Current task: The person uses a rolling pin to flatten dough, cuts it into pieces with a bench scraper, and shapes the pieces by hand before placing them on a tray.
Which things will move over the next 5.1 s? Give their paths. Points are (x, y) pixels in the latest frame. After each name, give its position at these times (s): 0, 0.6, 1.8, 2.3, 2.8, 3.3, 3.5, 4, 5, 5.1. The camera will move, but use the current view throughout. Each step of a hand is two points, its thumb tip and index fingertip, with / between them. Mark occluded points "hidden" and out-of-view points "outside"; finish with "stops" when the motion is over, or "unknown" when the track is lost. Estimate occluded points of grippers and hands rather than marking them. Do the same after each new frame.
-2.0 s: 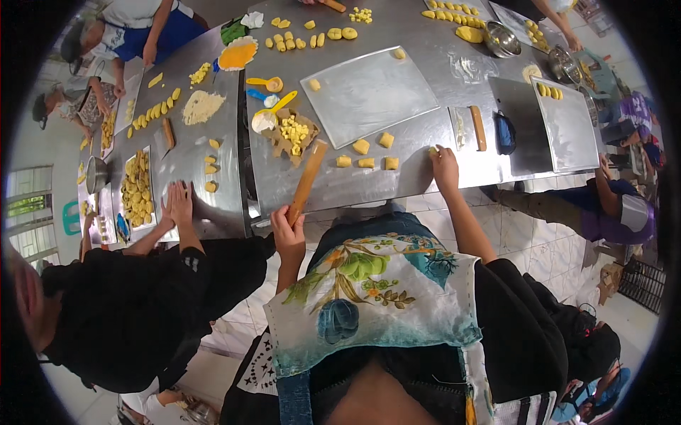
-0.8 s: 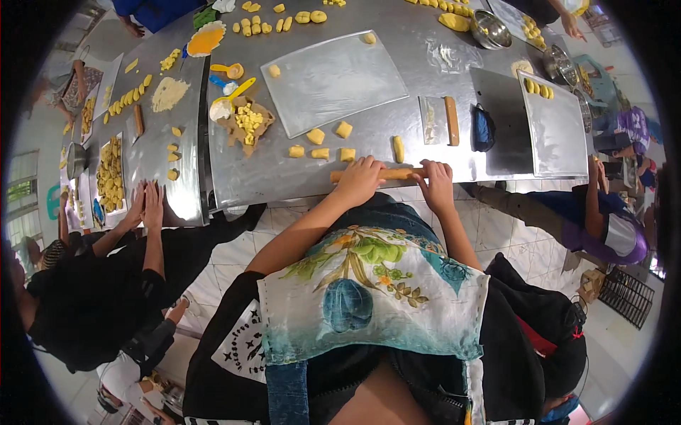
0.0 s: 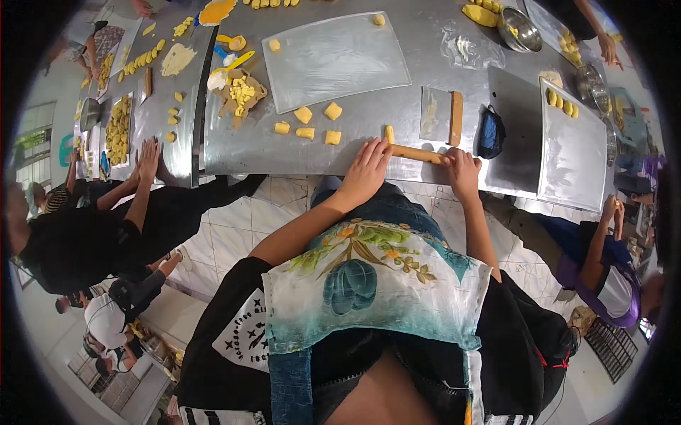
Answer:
wooden rolling pin: (420, 155) (422, 131) (418, 143) (419, 144) (409, 173) (330, 137) (236, 139) (222, 158) (219, 147) (219, 147)
yellow dough piece: (389, 136) (389, 136) (389, 136) (389, 136) (389, 136) (389, 136) (389, 136) (393, 138) (338, 128) (295, 129)
left hand: (384, 170)/(390, 148) (396, 123)/(389, 97) (398, 142)/(394, 113) (397, 138)/(393, 111) (371, 181)/(378, 162) (307, 168)/(296, 156) (251, 173)/(239, 172) (237, 168)/(232, 173) (247, 134)/(254, 124) (258, 122)/(276, 114)
right hand: (442, 160)/(450, 154) (444, 124)/(452, 107) (428, 148)/(450, 132) (426, 143)/(446, 125) (428, 185)/(429, 172) (410, 131)/(419, 108) (400, 128)/(404, 110) (399, 124)/(398, 113) (348, 112)/(348, 106) (303, 108)/(304, 104)

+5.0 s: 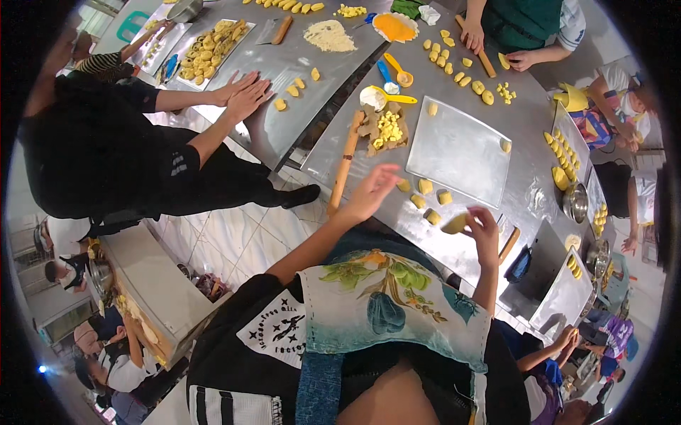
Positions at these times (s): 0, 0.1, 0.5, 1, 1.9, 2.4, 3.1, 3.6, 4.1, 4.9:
yellow dough piece: (456, 223) (437, 208) (378, 191) (331, 175) (338, 152) (340, 149) (332, 154) (327, 155) (328, 155) (332, 158)
left hand: (394, 180)/(398, 173) (411, 178)/(421, 179) (372, 177)/(385, 178) (329, 166)/(336, 164) (329, 137)/(340, 143) (330, 134)/(346, 136) (331, 143)/(338, 142) (322, 141)/(332, 145) (315, 138)/(331, 143) (323, 143)/(339, 145)
right hand: (468, 216)/(468, 210) (451, 197)/(449, 191) (399, 158)/(399, 157) (390, 125)/(393, 121) (351, 135)/(355, 132) (350, 141)/(352, 135) (401, 130)/(405, 127) (396, 128)/(405, 128) (396, 127)/(403, 127) (335, 155)/(339, 146)

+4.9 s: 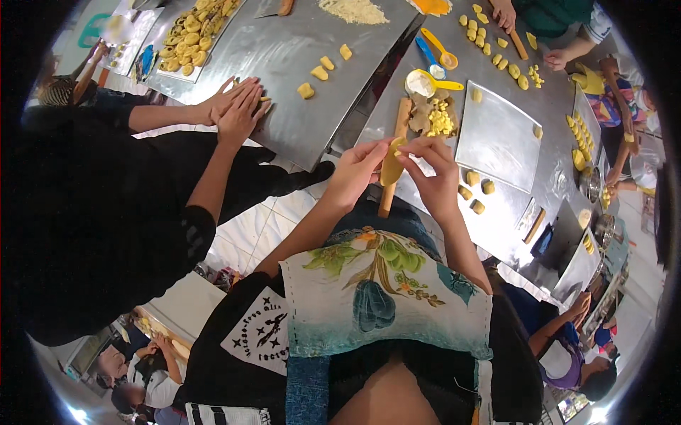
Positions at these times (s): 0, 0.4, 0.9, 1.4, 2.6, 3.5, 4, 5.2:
small yellow cheese cube: hidden hidden hidden hidden hidden hidden (453, 127) (410, 158)
left hand: (381, 144)/(394, 143) (388, 150)/(397, 146) (380, 159)/(384, 153) (381, 155)/(384, 148) (399, 151)/(407, 153) (381, 147)/(383, 135) (378, 140)/(387, 138) (406, 157)/(407, 146)
right hand: (401, 161)/(405, 150) (403, 163)/(406, 155) (439, 141)/(440, 132) (437, 120)/(442, 115) (412, 157)/(422, 142) (446, 129)/(451, 120) (444, 126)/(449, 122) (412, 163)/(415, 139)

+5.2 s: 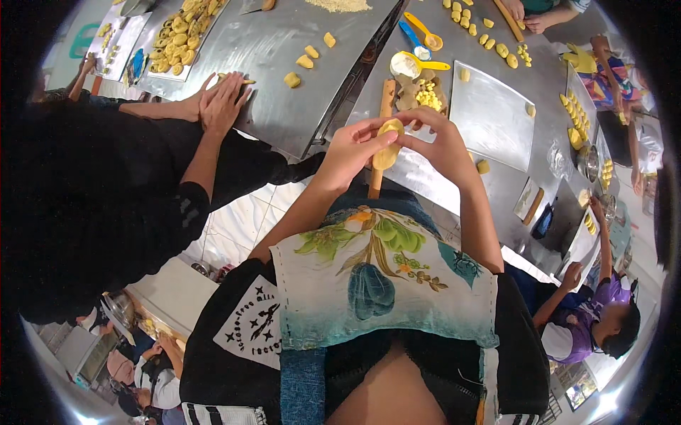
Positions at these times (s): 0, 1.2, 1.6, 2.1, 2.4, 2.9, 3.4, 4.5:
yellow dough piece: (387, 145) (396, 138) (399, 140) (399, 141) (398, 141) (397, 131) stops
left hand: (392, 135)/(393, 125) (387, 120)/(393, 120) (393, 123)/(396, 119) (396, 126)/(396, 119) (390, 122)/(396, 120) (386, 118)/(386, 114) (386, 117)/(388, 112) (387, 119)/(396, 113)
right hand: (398, 141)/(400, 116) (408, 140)/(416, 130) (404, 135)/(411, 131) (405, 131)/(405, 118) (411, 131)/(423, 117) (398, 136)/(406, 126) stops

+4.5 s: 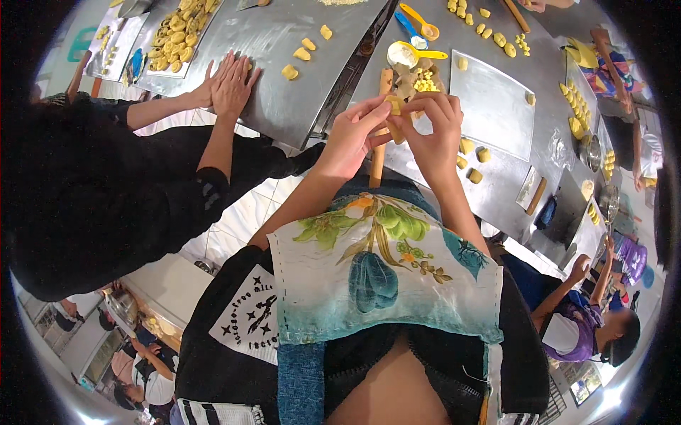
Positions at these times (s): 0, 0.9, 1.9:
left hand: (383, 105)/(392, 99) (399, 114)/(402, 109) (480, 152)/(480, 138)
right hand: (395, 120)/(407, 109) (399, 128)/(403, 101) (492, 138)/(475, 137)

